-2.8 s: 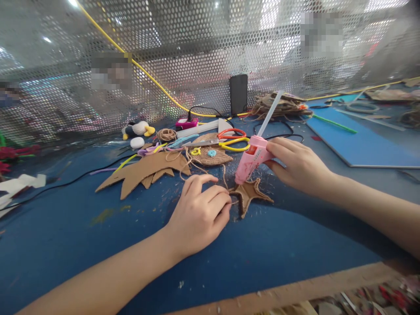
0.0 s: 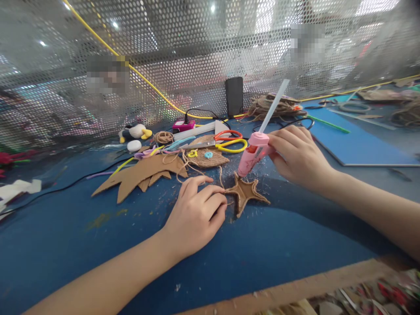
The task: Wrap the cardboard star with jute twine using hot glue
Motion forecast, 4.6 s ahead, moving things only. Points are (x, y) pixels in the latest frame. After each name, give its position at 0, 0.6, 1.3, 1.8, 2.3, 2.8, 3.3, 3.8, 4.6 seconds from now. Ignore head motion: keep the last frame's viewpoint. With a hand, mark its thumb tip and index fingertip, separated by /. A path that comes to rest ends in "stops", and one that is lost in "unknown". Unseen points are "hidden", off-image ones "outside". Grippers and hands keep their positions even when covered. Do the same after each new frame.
pink hot glue gun: (255, 151) (254, 152) (256, 149) (256, 154) (272, 130) (283, 142) stops
left hand: (222, 202)/(226, 205) (222, 202)/(226, 205) (222, 202)/(226, 206) (223, 202)/(226, 206) (223, 202)/(225, 206) (220, 195)/(224, 198) (231, 202)/(234, 195) (226, 198)/(232, 199) (222, 198)/(226, 188)
right hand: (269, 149)/(260, 147) (271, 150)/(261, 151) (268, 154)/(266, 150) (270, 153)/(261, 148) (280, 139)/(287, 118) (250, 184)/(242, 176) (245, 198)/(238, 200) (257, 158)/(249, 155) (257, 162)/(256, 165)

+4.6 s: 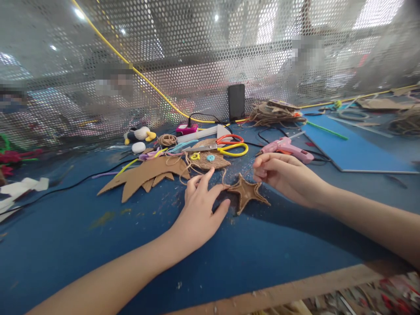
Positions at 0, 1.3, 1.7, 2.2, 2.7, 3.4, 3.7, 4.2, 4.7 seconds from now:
small twine-edged cardboard star: (246, 192) (249, 203) (250, 207) stops
jute twine strand: (224, 175) (237, 173) (235, 176) (236, 174) (237, 173) (236, 175) (235, 173) (233, 173) (235, 176)
left hand: (224, 200)/(228, 190) (224, 199)/(228, 200) (227, 202)/(230, 203) (227, 204)/(230, 204) (229, 204)/(230, 205) (226, 202)/(230, 202) stops
right hand: (257, 166)/(256, 168) (253, 185)/(247, 188) (252, 192)/(237, 193) (244, 202)/(242, 202) (244, 204)/(242, 205) (247, 204)/(236, 202) (246, 202)/(242, 206) (247, 203)/(243, 207) (251, 198)/(247, 204)

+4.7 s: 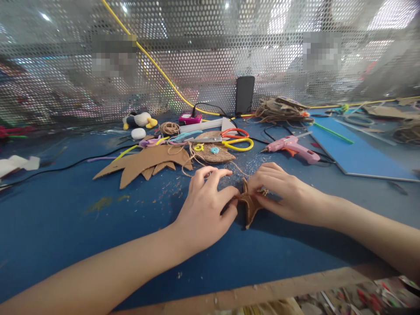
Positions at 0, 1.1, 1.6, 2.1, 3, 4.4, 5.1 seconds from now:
left hand: (231, 197)/(237, 197) (235, 201)/(242, 195) (230, 197)/(238, 194) (232, 198)/(242, 195) (238, 204)/(246, 195) (234, 200)/(243, 192) (235, 206)/(243, 196)
right hand: (256, 193)/(252, 199) (258, 190)/(254, 192) (255, 189)/(249, 187) (257, 188)/(249, 184) (257, 184)/(247, 182) (251, 183)/(251, 192) (249, 182)/(241, 184)

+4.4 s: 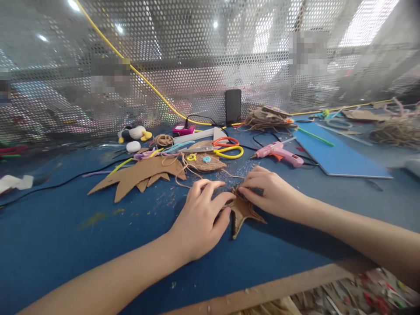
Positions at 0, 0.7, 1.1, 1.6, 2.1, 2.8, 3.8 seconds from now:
red and yellow scissors: (220, 149) (220, 149) (220, 149) (220, 149) (220, 149) (216, 149) (299, 180)
jute twine strand: (231, 175) (231, 177) (233, 178) (233, 180) (230, 182) (227, 187) (227, 182)
left hand: (226, 207)/(234, 198) (226, 213)/(234, 202) (226, 214)/(236, 208) (226, 210)/(236, 203) (228, 186)/(227, 186) (227, 184)/(225, 188) (226, 181)/(224, 185)
right hand: (241, 189)/(242, 198) (239, 189)/(232, 191) (239, 193)/(236, 194) (237, 186)/(235, 191) (232, 192)/(236, 199) (235, 152)/(224, 151) (291, 189)/(306, 180)

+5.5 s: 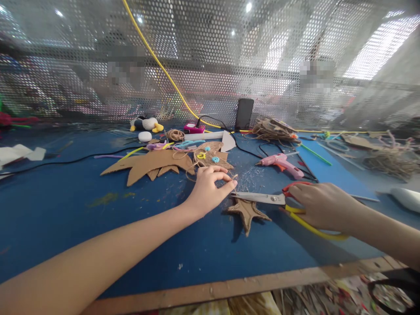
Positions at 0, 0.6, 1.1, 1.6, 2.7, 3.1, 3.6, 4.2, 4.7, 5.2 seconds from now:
pink hot glue gun: (280, 162) (280, 162) (280, 162) hidden (277, 159) (281, 148) (272, 154) (267, 166) (268, 162) (262, 171)
small twine-edged cardboard star: (247, 211) (247, 211) (247, 211) (245, 212) (235, 208) (235, 209) (239, 216) (241, 215) stops
red and yellow scissors: (287, 202) (287, 203) (294, 200) (259, 158) (224, 153) stops
jute twine strand: (234, 182) (234, 182) (218, 174) (198, 172) stops
left hand: (233, 183)/(231, 185) (233, 182)/(231, 186) (215, 169)/(212, 170) (234, 210)/(231, 204) (240, 221)/(235, 200) (229, 217)/(239, 198) (238, 201)/(251, 199) (238, 202)/(247, 201) (236, 203)/(246, 202) (237, 201)/(240, 201)
right hand: (288, 205)/(293, 200) (297, 205)/(297, 206) (290, 205)/(298, 199) (261, 159)/(268, 158) (277, 165)/(285, 171) (288, 153)/(290, 146) (276, 164)/(280, 162) (271, 173)/(278, 171) (274, 172)/(278, 169) (268, 178)/(273, 177)

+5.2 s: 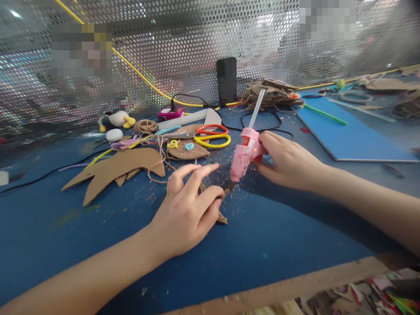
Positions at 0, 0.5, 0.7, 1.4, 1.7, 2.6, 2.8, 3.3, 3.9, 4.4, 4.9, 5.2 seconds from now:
pink hot glue gun: (245, 153) (243, 153) (243, 153) (246, 152) (253, 140) (264, 139) stops
small twine-edged cardboard star: (220, 212) (221, 212) (221, 212) (221, 212) (219, 201) (217, 212) (217, 213) (217, 213) (217, 213) (216, 213) (216, 213) (219, 211)
left hand: (214, 199)/(221, 196) (215, 198)/(221, 195) (214, 199)/(220, 195) (215, 198)/(221, 195) (210, 198)/(218, 190) (227, 219)/(226, 198) stops
right hand: (257, 161)/(262, 158) (254, 161)/(261, 160) (255, 161)/(259, 159) (259, 156)/(257, 155) (261, 149)/(259, 143) (238, 193)/(236, 196) (239, 193)/(236, 196) (241, 190)/(238, 194) (237, 193)/(234, 200) (242, 194)/(234, 201) (248, 201)/(238, 206) (247, 197)/(241, 204)

